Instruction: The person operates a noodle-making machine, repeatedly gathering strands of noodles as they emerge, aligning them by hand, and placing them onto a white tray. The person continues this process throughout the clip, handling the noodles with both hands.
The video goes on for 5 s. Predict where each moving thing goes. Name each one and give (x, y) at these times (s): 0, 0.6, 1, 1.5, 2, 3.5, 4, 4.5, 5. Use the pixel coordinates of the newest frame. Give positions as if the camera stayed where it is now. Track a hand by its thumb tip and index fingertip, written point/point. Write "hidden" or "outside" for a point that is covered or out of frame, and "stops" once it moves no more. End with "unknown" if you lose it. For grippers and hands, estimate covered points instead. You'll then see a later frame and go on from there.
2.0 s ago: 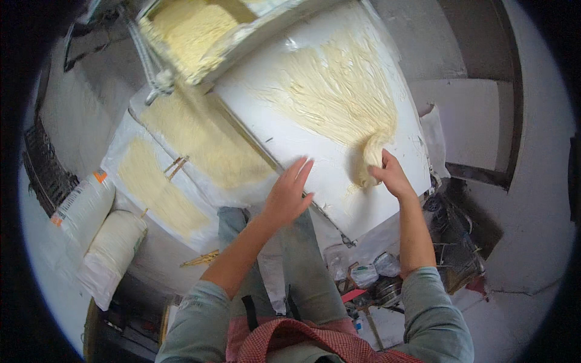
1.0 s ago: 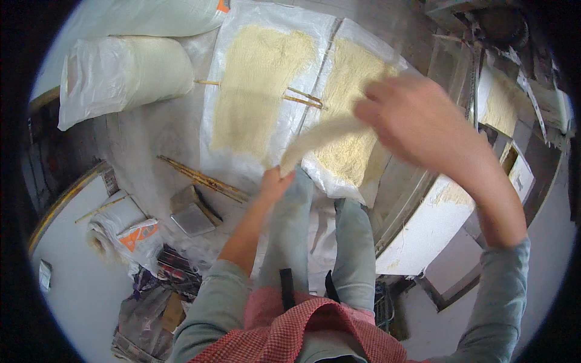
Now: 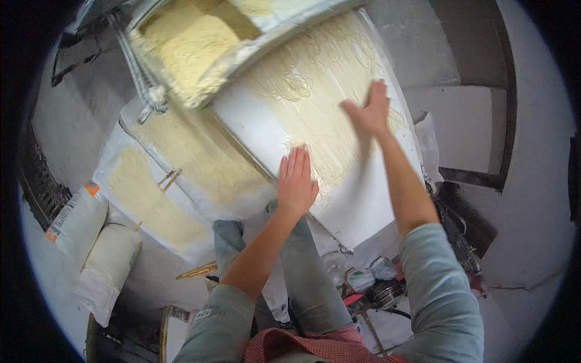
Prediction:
bunch of pale noodles: (322, 104) (327, 121) (341, 127) (278, 300) (128, 243) hidden hidden hidden hidden
bunch of pale noodles: hidden hidden hidden hidden hidden (304, 110) (344, 139) (256, 301) (128, 270)
left hand: (308, 176)/(304, 152) (281, 202)/(287, 191) (330, 187)/(333, 152) (269, 200)/(265, 194) (179, 266)/(176, 264) (325, 198)/(327, 176) (326, 212)/(323, 178) (269, 249)/(266, 235) (172, 274)/(173, 268)
right hand: (350, 103)/(380, 84) (372, 193)/(381, 185) (358, 212)/(353, 198) outside (83, 255)/(80, 259) (340, 153)/(342, 139) (368, 204)/(365, 184) outside (94, 278)/(93, 277)

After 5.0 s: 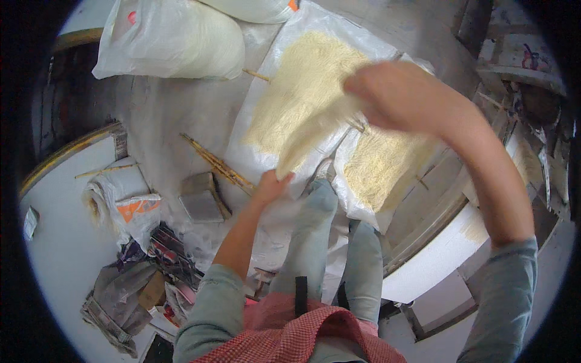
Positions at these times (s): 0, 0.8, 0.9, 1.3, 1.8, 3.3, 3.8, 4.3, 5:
bunch of pale noodles: hidden (469, 241) (469, 241) (469, 241) (447, 241) hidden hidden hidden hidden
bunch of pale noodles: hidden hidden hidden hidden hidden hidden (470, 239) (470, 239) (440, 239)
left hand: (294, 179)/(285, 170) (381, 209)/(382, 198) (406, 221)/(412, 209) (434, 251)/(447, 237) (398, 271)/(408, 263) (284, 193)/(277, 180) (366, 202)/(364, 193) (447, 233)/(459, 216) (401, 266)/(411, 257)
right hand: (377, 109)/(359, 93) (432, 251)/(434, 250) (447, 254)/(452, 254) (457, 231)/(466, 234) (417, 272)/(423, 271) (362, 119)/(358, 110) (413, 258)/(412, 255) (472, 227)/(475, 233) (415, 274)/(417, 276)

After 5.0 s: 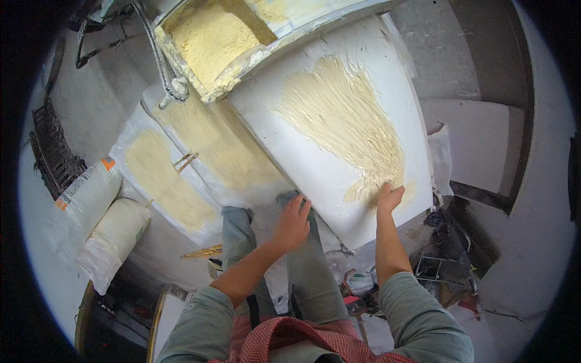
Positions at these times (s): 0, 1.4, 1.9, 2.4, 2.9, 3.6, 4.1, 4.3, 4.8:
bunch of pale noodles: hidden hidden (321, 99) (321, 99) (345, 116) (271, 234) (131, 308) (135, 279) (144, 187)
left hand: (308, 222)/(310, 200) (212, 243)/(209, 239) (218, 208)/(211, 194) (322, 148)/(306, 117) (314, 232)/(319, 212) (310, 207)/(315, 176) (161, 249)/(145, 232) (161, 233)/(156, 228) (202, 231)/(198, 224)
right hand: (384, 183)/(393, 179) (144, 199)/(142, 197) (338, 187)/(345, 176) (318, 84)/(353, 53) (382, 185)/(392, 175) (298, 318)/(283, 294) (123, 355)/(126, 345) (105, 313)/(102, 303) (180, 183)/(178, 173)

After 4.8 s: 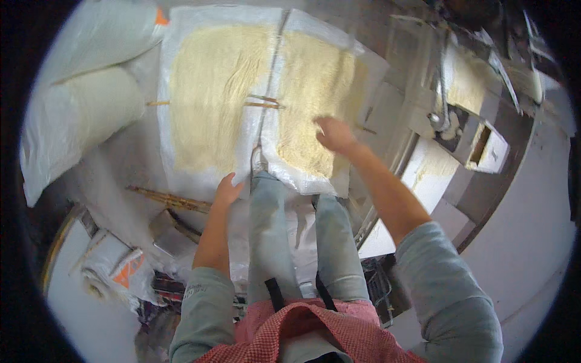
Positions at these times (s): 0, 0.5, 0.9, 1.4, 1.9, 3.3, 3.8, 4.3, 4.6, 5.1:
bunch of pale noodles: hidden (434, 173) (434, 173) (434, 173) (434, 173) (434, 173) (413, 223) (447, 257) (460, 276) (428, 186)
yellow bamboo stick: hidden hidden hidden (181, 200) (164, 209) (326, 115) stops
left hand: (241, 184)/(231, 173) (349, 169)/(346, 159) (305, 197)/(302, 193) (213, 207)/(213, 209) (207, 236)/(205, 235) (377, 225)/(379, 225) (380, 240)/(383, 239) (402, 269)/(412, 267) (417, 260)/(423, 258) (449, 173)/(455, 170)
right hand: (320, 136)/(316, 124) (410, 205)/(409, 203) (411, 195)/(409, 194) (362, 209)/(360, 207) (280, 204)/(271, 194) (398, 225)/(409, 228) (372, 251)/(374, 253) (399, 285)/(403, 273) (416, 306)/(425, 294) (423, 226)/(434, 214)

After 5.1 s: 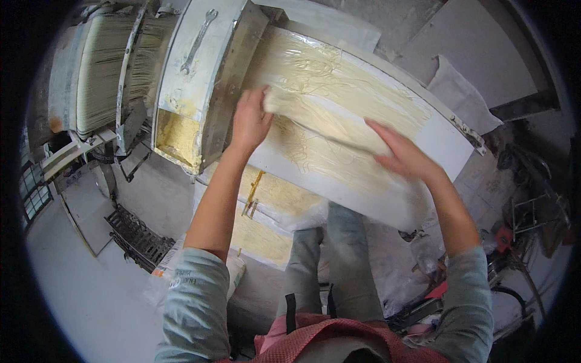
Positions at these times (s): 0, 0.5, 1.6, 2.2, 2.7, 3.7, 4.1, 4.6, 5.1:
bunch of pale noodles: (322, 121) (304, 118) (279, 285) (262, 192) hidden hidden hidden hidden hidden
bunch of pale noodles: hidden hidden (279, 127) (279, 127) (279, 127) (346, 142) (303, 253) (255, 185) hidden
left hand: (269, 114)/(271, 92) (376, 204)/(371, 183) (321, 257)/(318, 234) (223, 182)/(217, 171) (312, 189)/(289, 172) (350, 207)/(341, 179) (296, 219)/(295, 211) (222, 194)/(214, 183) (296, 142)/(267, 132)
right hand: (384, 158)/(375, 123) (356, 176)/(363, 152) outside/(300, 346) (314, 253)/(312, 229) (336, 87)/(347, 52) (377, 202)/(378, 183) (309, 315)/(285, 269) (292, 226)/(287, 205) (277, 84)/(295, 46)

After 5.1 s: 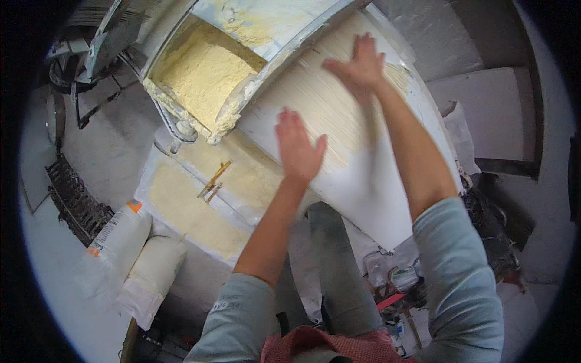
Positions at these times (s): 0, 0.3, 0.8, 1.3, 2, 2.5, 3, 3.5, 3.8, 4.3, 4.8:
bunch of pale noodles: (327, 104) (320, 106) (363, 139) (344, 247) (227, 184) hidden hidden hidden hidden hidden hidden
bunch of pale noodles: hidden hidden hidden hidden hidden (328, 79) (344, 89) (345, 133) (365, 143) (321, 266) (217, 205)
left hand: (322, 137)/(292, 113) (363, 176)/(363, 159) (330, 241)/(331, 223) (352, 256)/(369, 226) (178, 174)/(170, 158) (263, 167)/(244, 144) (345, 133)/(331, 106) (336, 256)/(337, 235) (337, 238)/(337, 207) (300, 242)/(303, 234) (165, 177)/(160, 162)
right hand: (325, 65)/(359, 36) (335, 136)/(333, 126) (401, 196)/(414, 193) (365, 328)/(352, 314) (303, 275)/(298, 254) (374, 162)/(378, 144) (281, 103)/(284, 72) (403, 202)/(411, 194) (388, 215)/(391, 203) outside/(313, 359) (283, 281)/(274, 259)

